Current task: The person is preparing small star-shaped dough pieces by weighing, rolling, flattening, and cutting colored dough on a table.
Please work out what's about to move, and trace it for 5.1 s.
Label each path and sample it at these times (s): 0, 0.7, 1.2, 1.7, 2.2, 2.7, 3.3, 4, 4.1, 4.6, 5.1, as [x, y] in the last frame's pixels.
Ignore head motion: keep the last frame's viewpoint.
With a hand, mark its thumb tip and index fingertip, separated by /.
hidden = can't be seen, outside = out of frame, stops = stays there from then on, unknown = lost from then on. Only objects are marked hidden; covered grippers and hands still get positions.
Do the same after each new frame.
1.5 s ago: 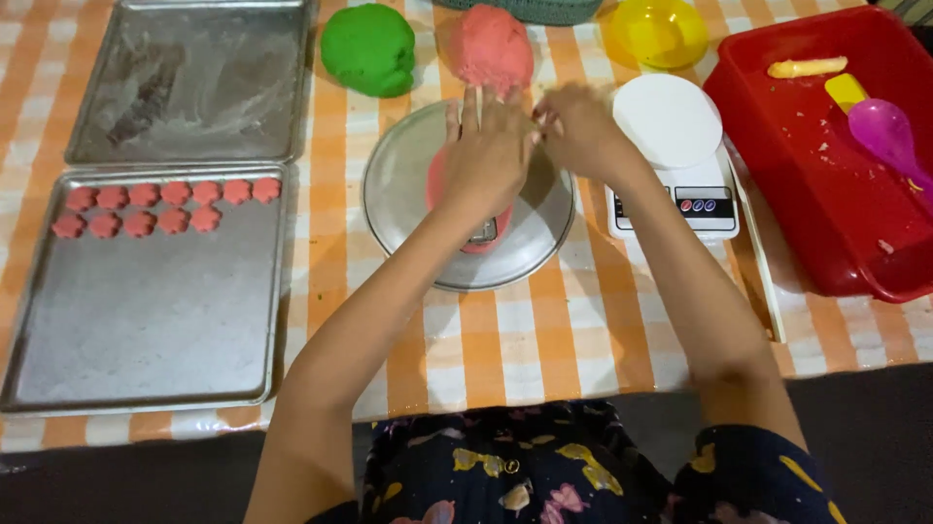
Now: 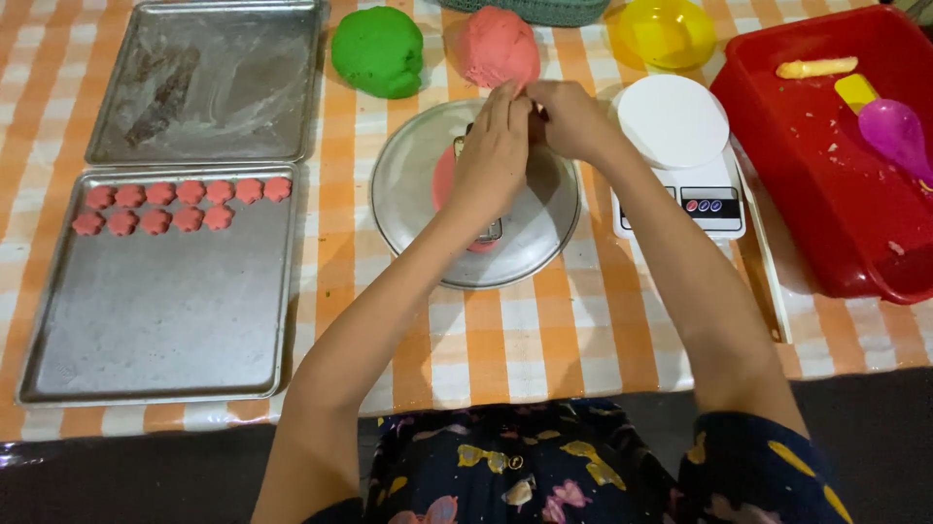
narrow strip of pink dough: hidden hidden [494, 39] [514, 36] [514, 36] [514, 36] [514, 36] [514, 36] [514, 36] [514, 36] hidden
wide ragged strip of pink dough: [443, 180] [443, 180] [443, 180] [443, 180] [443, 180] [444, 197] [444, 197] [440, 197] [434, 203] [484, 313] outside
left hand: [506, 140]/[526, 112] [511, 166]/[519, 165] [504, 163]/[523, 152] [505, 138]/[519, 105] [444, 130]/[481, 101] [435, 159]/[485, 138] [429, 155]/[442, 151] [421, 188]/[431, 174] [423, 199]/[436, 189] [458, 302]/[482, 290] [530, 9]/outside

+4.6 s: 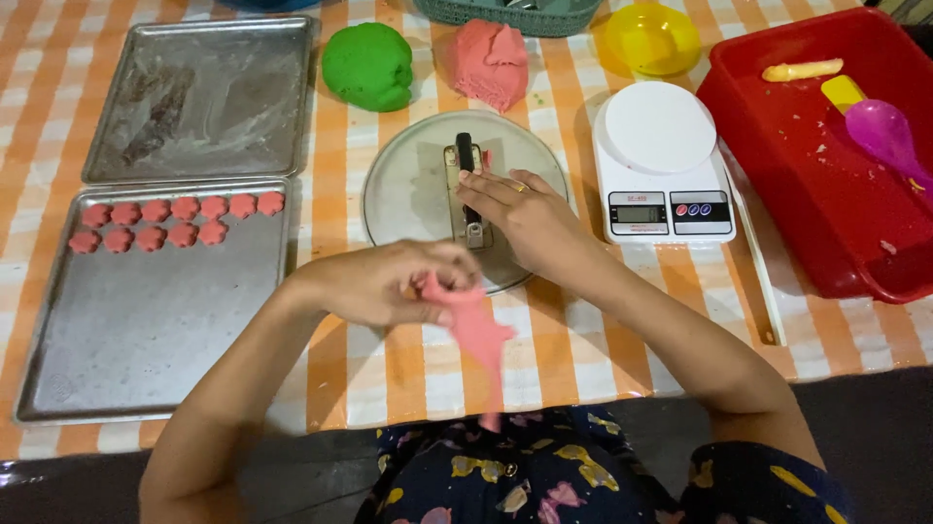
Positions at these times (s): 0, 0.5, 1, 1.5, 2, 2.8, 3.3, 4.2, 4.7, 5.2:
wide ragged strip of pink dough: [474, 323] [516, 4] [495, 42] stops
left hand: [450, 313]/[474, 301] [517, 23]/outside [535, 73]/[546, 52] [525, 96]/[539, 65] [526, 91]/[539, 62] [522, 91]/[535, 59] [507, 92]/[516, 33] [518, 80]/[528, 54] [452, 107]/[461, 128] [452, 225]/[432, 178]
right hand: [516, 216]/[459, 190] [505, 221]/[461, 197] [515, 223]/[461, 196] [521, 177]/[515, 157] [504, 154]/[493, 133] [492, 89]/[476, 77] [531, 50]/[530, 55] [511, 222]/[453, 200] [497, 222]/[449, 198] [505, 200]/[461, 173]

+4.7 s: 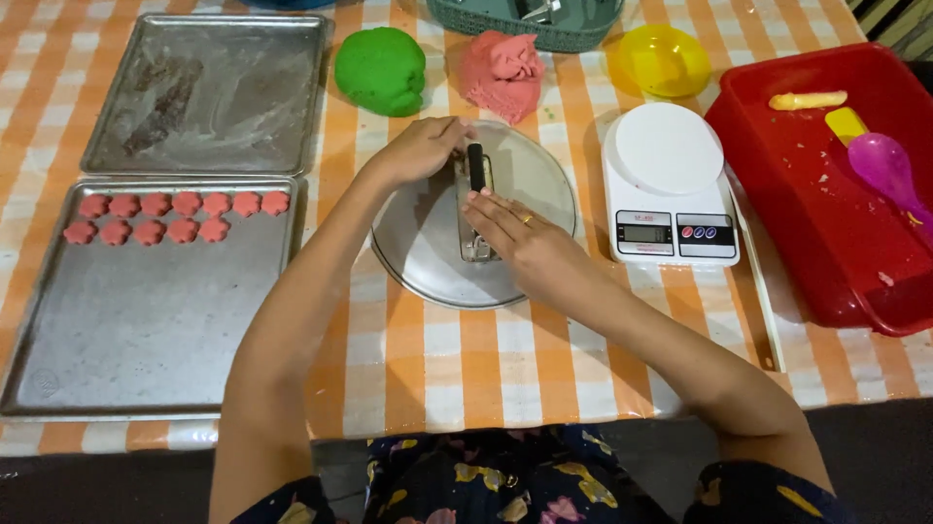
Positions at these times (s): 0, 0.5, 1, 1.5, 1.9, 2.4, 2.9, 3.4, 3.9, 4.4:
metal cookie cutter with black handle: [477, 202] [480, 205] [480, 208] [480, 207] [481, 206] [509, 123] [821, 109] [799, 158] [794, 156] [792, 154]
pink star-shaped dough piece: hidden hidden hidden hidden hidden [472, 184] [472, 184] [472, 184] [476, 191] [409, 195]
left hand: [469, 118]/[475, 139] [464, 237]/[445, 189] [499, 297]/[444, 224] [496, 291]/[445, 222] [496, 292]/[446, 222] [495, 289]/[444, 217] [491, 299]/[442, 226] [444, 242]/[454, 201] [456, 203]/[472, 192] [466, 186]/[476, 176]
right hand: [509, 237]/[463, 210] [520, 216]/[477, 186] [469, 174]/[477, 131] [471, 178]/[474, 137] [471, 176]/[471, 137] [511, 76]/[508, 25] [796, 136]/[811, 94] [809, 154]/[813, 150] [811, 151]/[801, 156] [808, 154]/[796, 157]

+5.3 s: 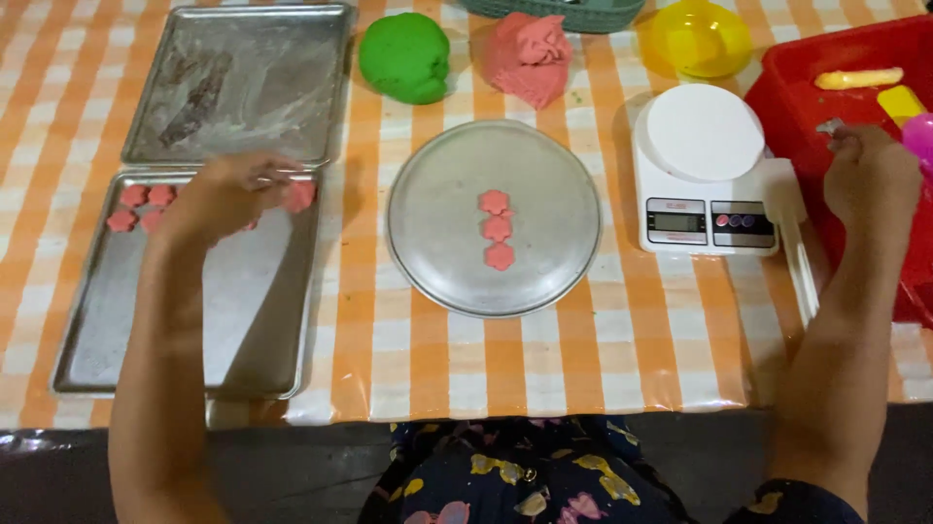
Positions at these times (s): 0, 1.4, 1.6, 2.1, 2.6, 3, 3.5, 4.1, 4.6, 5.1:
pink star-shaped dough piece: [292, 195] hidden hidden [276, 221] [276, 221] [276, 221] hidden hidden [275, 223] [276, 222]
pink star-shaped dough piece: [494, 202] [494, 202] [494, 202] [494, 202] [507, 199] [476, 166] [297, 223] stops
left hand: [287, 193]/[300, 172] [272, 222]/[276, 238] [312, 222]/[315, 218] [482, 230]/[492, 225] [496, 204]/[511, 195] [473, 179]/[494, 167] [291, 213]/[304, 204] [301, 215]/[304, 206] [276, 229]/[281, 214] [271, 224]/[278, 221]

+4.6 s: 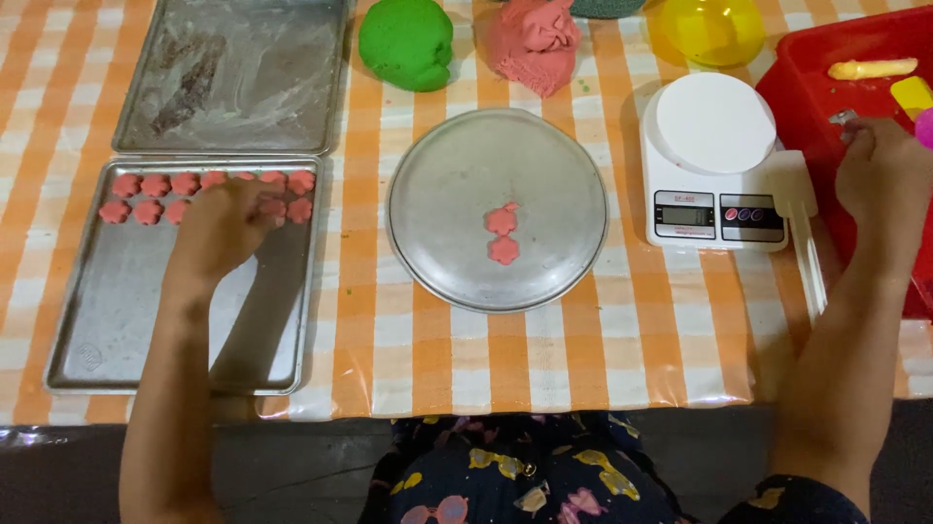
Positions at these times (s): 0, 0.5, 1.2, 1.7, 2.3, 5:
pink star-shaped dough piece: [501, 221] [501, 221] [501, 221] [501, 221] [504, 219] [108, 238]
left hand: [274, 216]/[279, 201] [269, 211]/[276, 208] [296, 209]/[305, 203] [491, 224]/[483, 228] [504, 216]/[493, 220] [102, 238]/[96, 235]

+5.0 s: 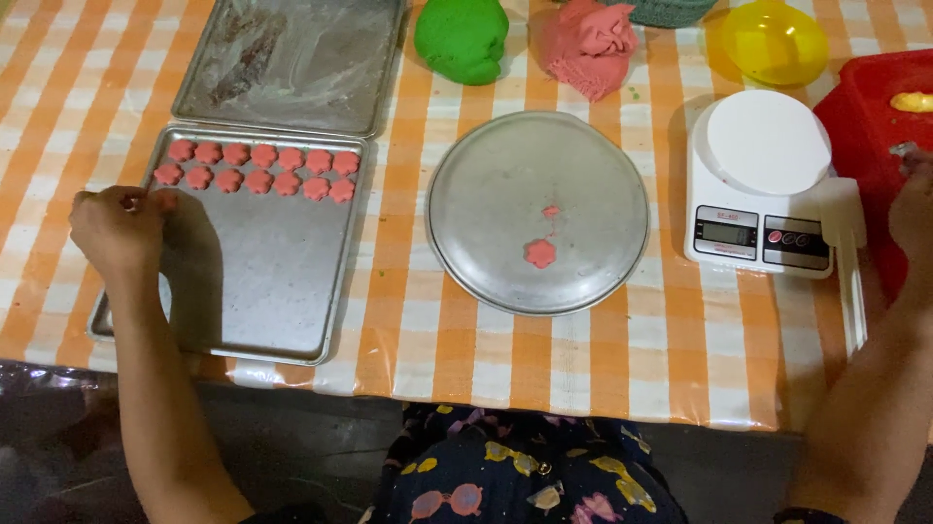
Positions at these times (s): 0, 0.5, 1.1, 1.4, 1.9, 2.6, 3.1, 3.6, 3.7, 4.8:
pink star-shaped dough piece: [539, 253] [539, 253] [539, 253] [542, 249] [552, 251] [174, 197] [189, 202] [194, 205] stops
left hand: [154, 201]/[149, 198] [356, 182]/[353, 168] [540, 262]/[532, 249] [548, 258]/[544, 243] [549, 245]/[555, 256] [173, 183]/[170, 181] [178, 196]/[176, 193] [185, 200]/[184, 199] [187, 201]/[187, 201] [559, 235]/[568, 220]

